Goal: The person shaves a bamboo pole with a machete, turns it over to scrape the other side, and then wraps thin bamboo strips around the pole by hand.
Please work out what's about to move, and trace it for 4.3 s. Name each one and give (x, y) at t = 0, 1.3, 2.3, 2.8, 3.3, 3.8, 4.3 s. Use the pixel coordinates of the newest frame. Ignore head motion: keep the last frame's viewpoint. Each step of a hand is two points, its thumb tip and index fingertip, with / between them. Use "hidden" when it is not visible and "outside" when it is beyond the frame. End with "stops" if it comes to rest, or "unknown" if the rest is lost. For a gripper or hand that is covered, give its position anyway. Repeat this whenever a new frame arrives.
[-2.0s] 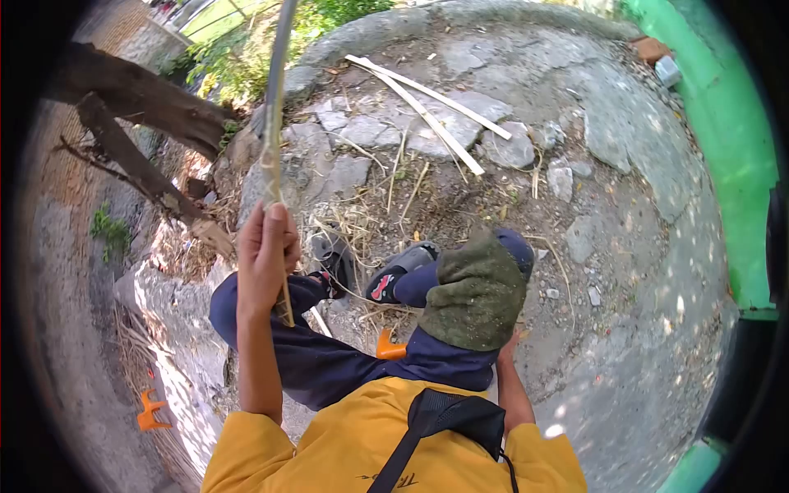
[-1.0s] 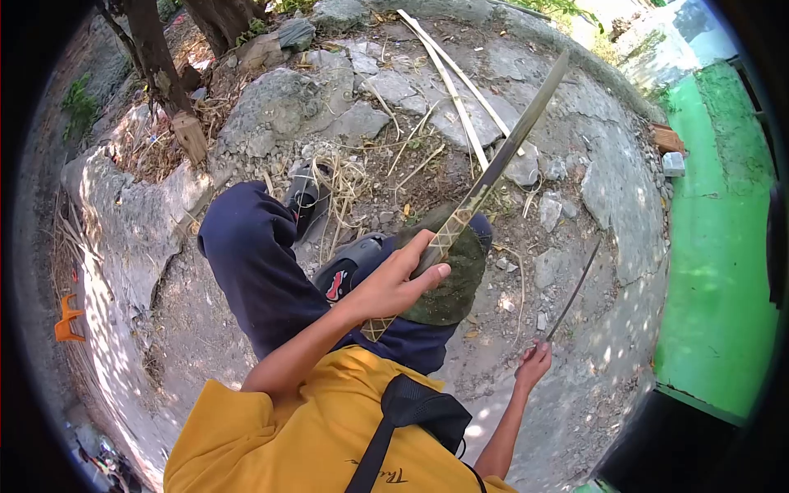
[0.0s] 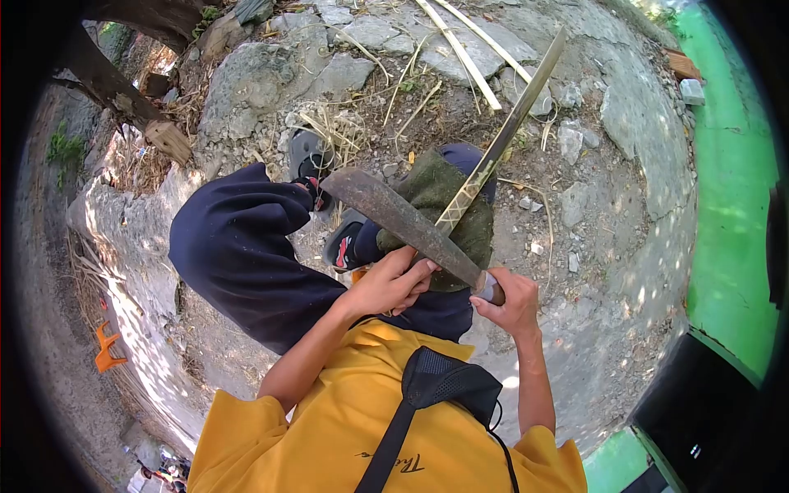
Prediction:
machete: (417, 232) (422, 198) (406, 229) (408, 223) (402, 225) (416, 193) (414, 214)
right hand: (468, 295)/(489, 271) (473, 260)/(496, 249) (465, 278)/(485, 264) (469, 277)/(488, 262) (468, 276)/(484, 260) (471, 259)/(488, 248) (472, 271)/(488, 255)

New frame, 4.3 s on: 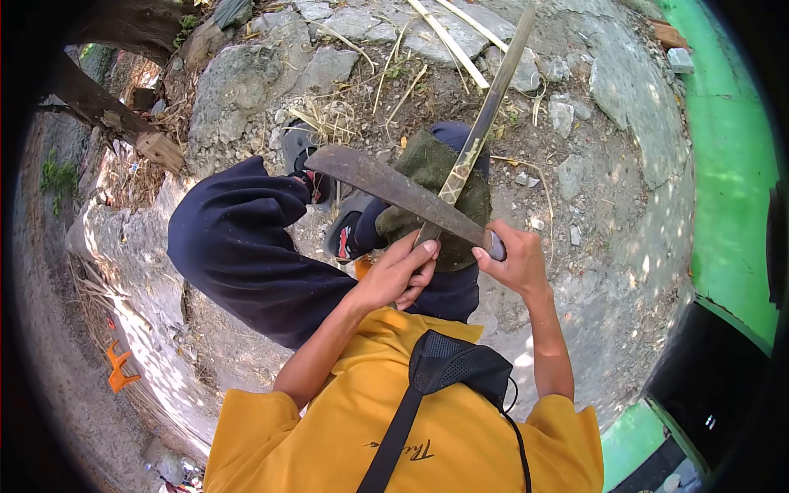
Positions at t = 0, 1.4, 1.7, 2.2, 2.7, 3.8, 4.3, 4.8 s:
carved bamboo slat: (473, 145) (475, 146) (474, 148) (471, 153) (463, 165) (271, 249) (363, 314) (366, 287)
machete: (411, 195) (410, 159) (413, 157) (415, 146) (439, 126) (547, 140) (516, 131) (490, 122)
left hand: (432, 237)/(431, 254) (438, 240)/(434, 256) (438, 242)/(434, 258) (438, 244)/(433, 261) (442, 245)/(450, 249) (421, 238)/(397, 220) (458, 305)/(450, 283) (439, 237)/(430, 244)
right hand: (474, 247)/(489, 230) (472, 212)/(493, 197) (471, 213)/(492, 200) (471, 205)/(491, 192) (485, 195)/(497, 188) (482, 223)/(499, 222) (488, 195)/(499, 197) (490, 211)/(510, 204)

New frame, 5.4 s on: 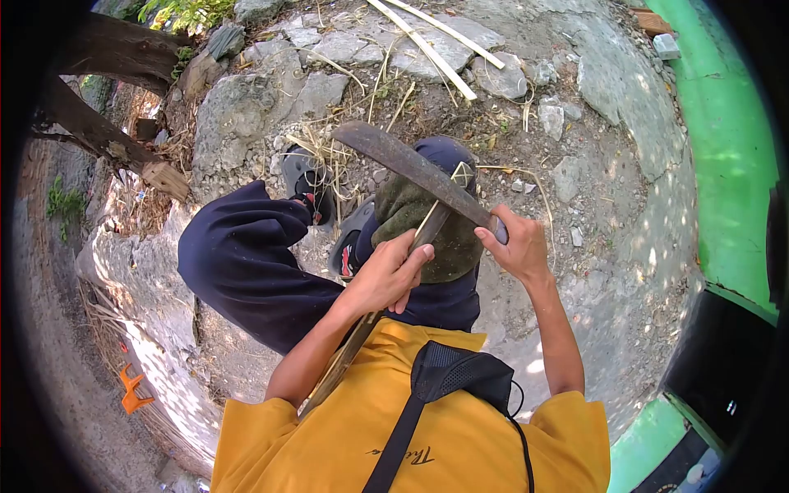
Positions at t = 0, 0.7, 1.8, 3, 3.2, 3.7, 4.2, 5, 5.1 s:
machete: (425, 176) (421, 167) (408, 187) (424, 158) (425, 156) (414, 164) (416, 151) (410, 164) (414, 157)
right hand: (473, 229)/(493, 218) (473, 216)/(488, 208) (466, 220)/(483, 211) (469, 210)/(484, 206) (468, 211)/(484, 205) (465, 212)/(480, 204) stops

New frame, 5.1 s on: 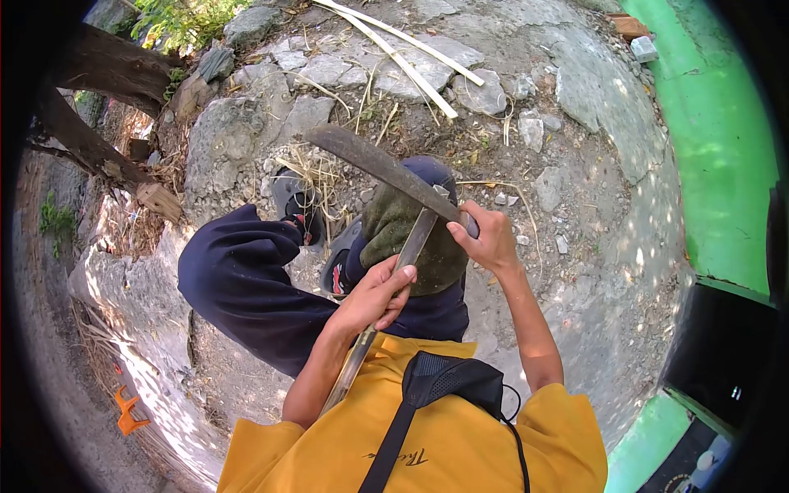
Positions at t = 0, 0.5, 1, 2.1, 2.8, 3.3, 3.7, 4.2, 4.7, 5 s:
carved bamboo slat: (361, 348) (361, 346) (362, 346) (363, 349) (363, 347) (363, 347) (363, 348) (312, 325) (356, 305) (362, 312)
machete: (398, 176) (401, 184) (405, 173) (402, 172) (413, 162) (398, 184) (414, 159) (496, 157) (543, 159) (548, 156)
left hand: (412, 262)/(412, 278) (416, 266)/(418, 270) (416, 266)/(415, 273) (413, 269)/(401, 276) (415, 266)/(412, 279) (414, 263)/(411, 277) (413, 266)/(411, 277) (357, 220)/(365, 243) (442, 227)/(438, 250) (452, 266)/(444, 268)
right hand: (447, 223)/(462, 214) (449, 222)/(465, 214) (449, 218)/(465, 211) (447, 216)/(462, 206) (452, 210)/(466, 205) (448, 223)/(460, 215) (453, 207)/(467, 206) (496, 209)/(494, 215) (505, 223)/(515, 224) (498, 218)/(508, 214)

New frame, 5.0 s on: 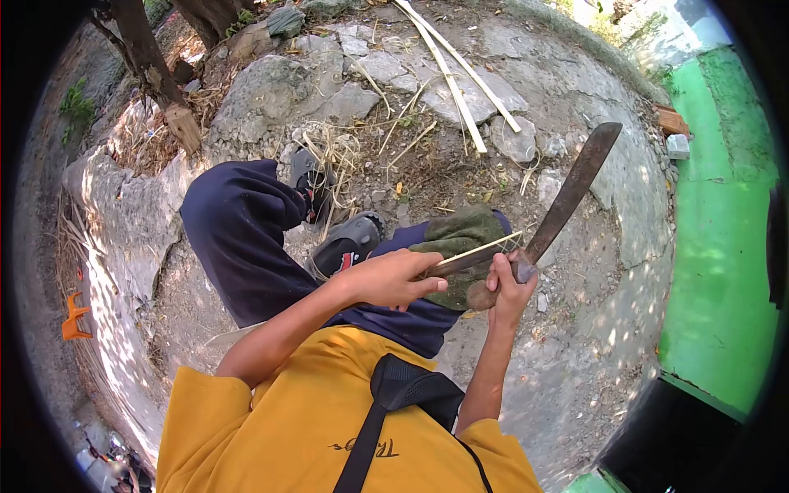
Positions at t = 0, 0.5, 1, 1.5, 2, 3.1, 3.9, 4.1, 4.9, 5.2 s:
carved bamboo slat: (345, 296) (335, 311) (358, 315) (346, 293) (356, 247) (371, 237) (394, 228) (397, 229) stops
machete: (561, 210) (537, 211) (576, 212) (593, 218) (502, 185) (392, 160) (374, 171) (370, 171) (360, 179) (396, 140)
left hand: (446, 279)/(436, 280) (411, 277)/(411, 297) (348, 328)/(348, 322) (311, 297)/(304, 296) (345, 262)/(350, 253) (349, 268)/(353, 256) (354, 278)/(356, 266) (355, 284)/(357, 271) (358, 283)/(358, 271) (352, 289)/(353, 275)
right hand: (498, 251)/(508, 251) (482, 250)/(495, 245) (525, 233)/(537, 226) (553, 243)/(556, 232) (460, 267)/(476, 262) (408, 251)/(435, 236) (424, 244)/(445, 229) (425, 242)/(447, 226) (417, 242)/(444, 228) (435, 227)/(457, 217)

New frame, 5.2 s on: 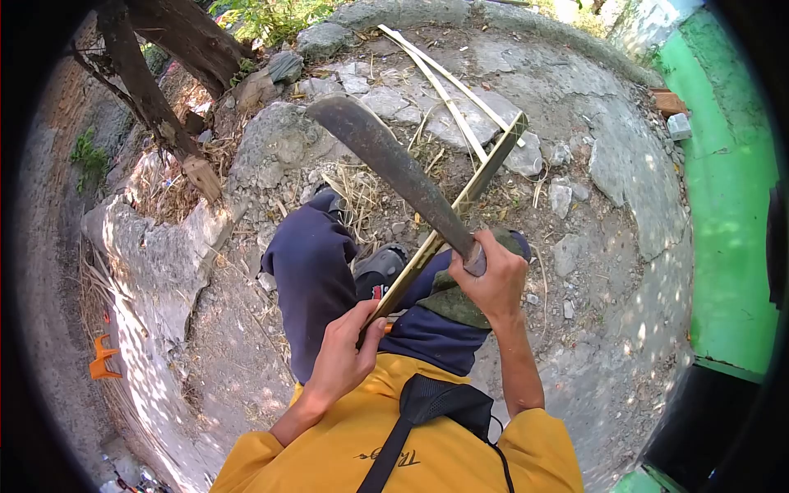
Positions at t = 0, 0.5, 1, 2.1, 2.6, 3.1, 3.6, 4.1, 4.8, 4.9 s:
machete: (407, 180) (381, 216) (378, 210) (389, 196) (373, 231) (408, 186) (380, 228) (385, 212) (371, 242) (395, 201)
right hand: (452, 255)/(470, 243) (447, 268)/(462, 253) (439, 268)/(460, 252) (442, 262)/(465, 245) (448, 269)/(465, 254) (453, 259)/(472, 243) (445, 275)/(463, 258) (443, 270)/(466, 250) (441, 275)/(463, 257) (448, 267)/(470, 248)

